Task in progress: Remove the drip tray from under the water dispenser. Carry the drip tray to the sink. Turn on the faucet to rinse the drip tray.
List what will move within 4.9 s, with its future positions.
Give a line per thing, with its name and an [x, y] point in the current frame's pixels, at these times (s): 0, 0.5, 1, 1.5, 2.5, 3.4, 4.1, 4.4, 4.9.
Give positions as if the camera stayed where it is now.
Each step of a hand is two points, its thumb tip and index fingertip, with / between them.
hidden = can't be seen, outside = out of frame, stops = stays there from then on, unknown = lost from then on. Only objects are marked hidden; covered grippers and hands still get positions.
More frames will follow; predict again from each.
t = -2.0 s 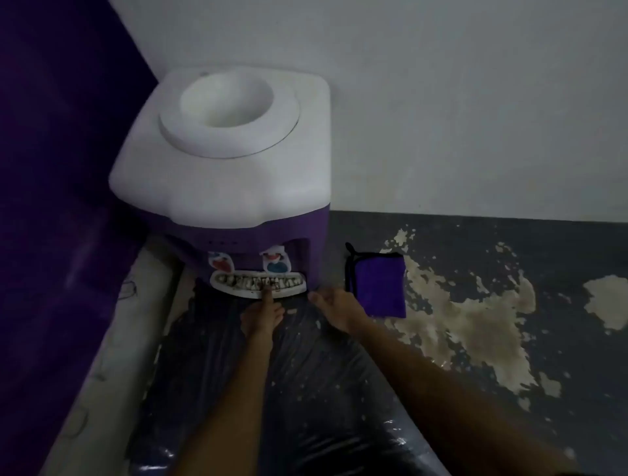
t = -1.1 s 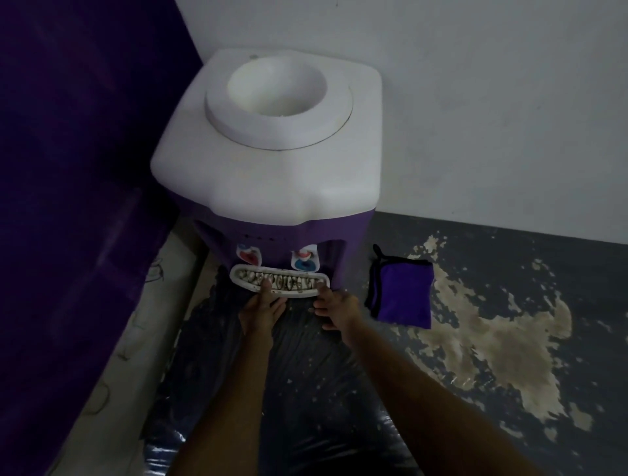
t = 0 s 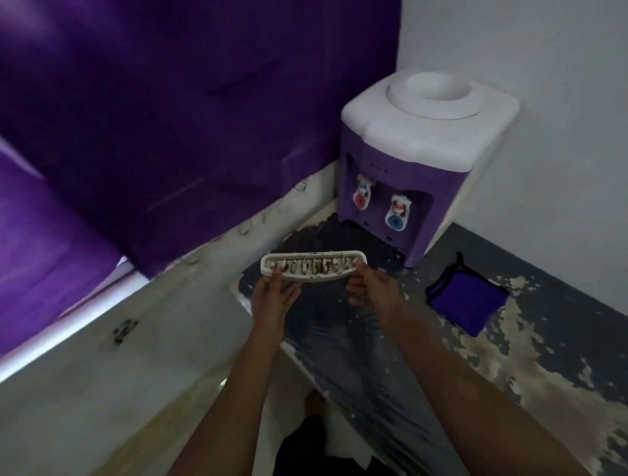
white slotted drip tray: [314, 266] [206, 326] outside outside hidden outside outside outside outside
left hand: [279, 269]/[288, 270] [163, 358]/[176, 355] outside unknown
right hand: [355, 261]/[352, 277] [254, 300]/[256, 315] [37, 459]/[45, 461] outside outside unknown

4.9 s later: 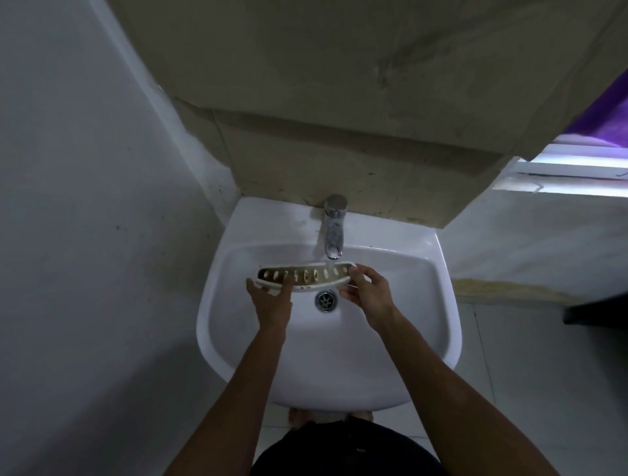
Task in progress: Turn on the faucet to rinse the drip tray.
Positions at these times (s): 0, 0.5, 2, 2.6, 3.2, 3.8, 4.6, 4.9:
white slotted drip tray: [305, 276] [300, 271] [313, 269] [319, 268] [324, 272] [326, 272] [326, 275] [331, 276]
left hand: [293, 276]/[253, 277] [334, 262]/[305, 276] [316, 264]/[299, 268] [302, 259]/[303, 270] [310, 269]/[286, 260] [315, 268]/[289, 261] [291, 265]/[291, 265] [299, 267]/[304, 263]
right hand: [351, 269]/[346, 269] [343, 270]/[337, 266] [346, 259]/[342, 257] [343, 261]/[354, 259] [349, 274]/[358, 267] [349, 259]/[362, 260] [352, 268]/[357, 264] [359, 267]/[364, 265]

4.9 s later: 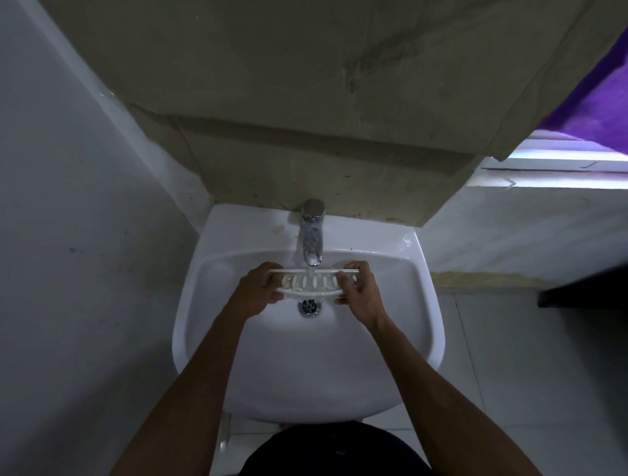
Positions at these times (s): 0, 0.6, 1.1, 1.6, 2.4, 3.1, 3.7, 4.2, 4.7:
left hand: [278, 275]/[284, 271] [269, 278]/[277, 272] [284, 273]/[287, 268] [270, 272]/[277, 271] [265, 266]/[265, 266] [307, 267]/[273, 269] [299, 281]/[282, 265] [287, 277]/[277, 271] [287, 274]/[278, 271]
right hand: [340, 272]/[345, 270] [342, 269]/[345, 267] [352, 269]/[354, 268] [356, 264]/[347, 271] [345, 272]/[333, 263] [316, 270]/[341, 260] [330, 274]/[345, 264] [339, 269]/[345, 262] [340, 267]/[344, 260]

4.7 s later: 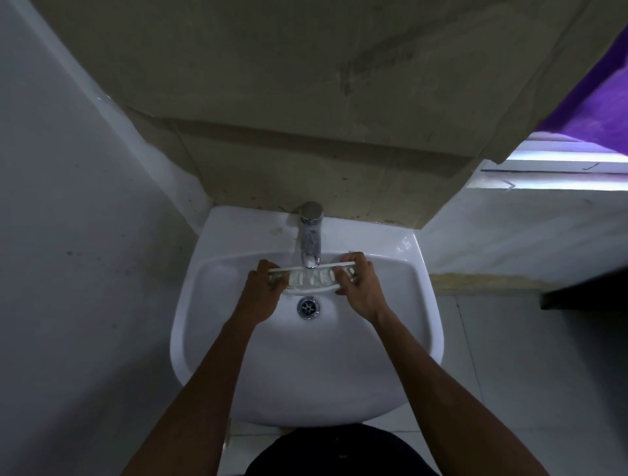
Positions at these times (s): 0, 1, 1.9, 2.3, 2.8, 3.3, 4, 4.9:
white slotted drip tray: [312, 278] [315, 282] [317, 279] [326, 283] [324, 282] [322, 283] [316, 288] [314, 290]
left hand: [285, 276]/[276, 273] [282, 286]/[287, 279] [284, 282]/[290, 271] [286, 284]/[295, 274] [285, 277]/[297, 273] [283, 278]/[299, 266] [272, 280]/[294, 270] [275, 288]/[293, 281]
right hand: [338, 269]/[342, 262] [338, 279]/[342, 265] [347, 276]/[350, 265] [356, 277]/[358, 267] [355, 276]/[358, 267] [351, 278]/[353, 270] [348, 282]/[339, 266] [348, 281]/[338, 270]

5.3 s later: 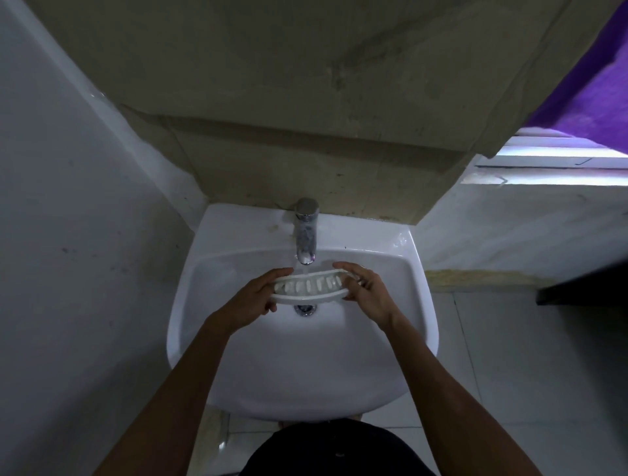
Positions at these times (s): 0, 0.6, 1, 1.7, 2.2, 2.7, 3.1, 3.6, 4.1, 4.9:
white slotted drip tray: [312, 287] [314, 283] [315, 284] [314, 284] [318, 284] [319, 285] [322, 285] [323, 289] [326, 289] [305, 286]
left hand: [270, 282]/[292, 271] [269, 275]/[263, 245] [275, 284]/[270, 255] [272, 280]/[272, 264] [274, 297]/[275, 276] [277, 294]/[272, 284] [276, 290]/[275, 282] [280, 297]/[277, 292] [283, 292]/[279, 286] [254, 275]/[260, 269]
right hand: [345, 278]/[334, 266] [343, 279]/[355, 252] [338, 277]/[361, 252] [342, 276]/[362, 249] [349, 277]/[363, 253] [349, 276]/[362, 253] [352, 277]/[363, 254] [354, 279]/[362, 257] [357, 281]/[359, 269] [349, 273]/[339, 264]

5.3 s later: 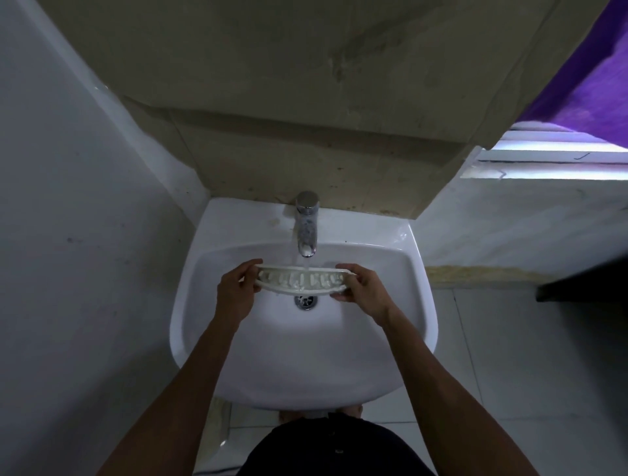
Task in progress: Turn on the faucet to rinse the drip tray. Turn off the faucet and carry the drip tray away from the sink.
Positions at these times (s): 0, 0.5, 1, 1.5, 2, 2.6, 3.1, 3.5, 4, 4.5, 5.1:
white slotted drip tray: [304, 280] [297, 279] [300, 276] [305, 274] [306, 281] [302, 278] [306, 279] [309, 277] [300, 277] [314, 282] [325, 281]
left hand: [252, 268]/[260, 261] [243, 269]/[248, 264] [251, 276]/[252, 266] [257, 266]/[258, 276] [255, 266]/[258, 298] [249, 279]/[255, 274] [258, 284]/[262, 270] [257, 276]/[261, 267] [250, 278]/[254, 276] [256, 268]/[262, 257] [286, 224]/[296, 196]
right hand: [346, 278]/[336, 272] [342, 269]/[328, 266] [340, 274]/[333, 264] [350, 263]/[343, 273] [351, 267]/[344, 284] [349, 269]/[338, 268] [351, 279]/[341, 265] [353, 279]/[344, 264] [345, 273]/[338, 261] [362, 277]/[352, 267] [373, 279]/[363, 269]

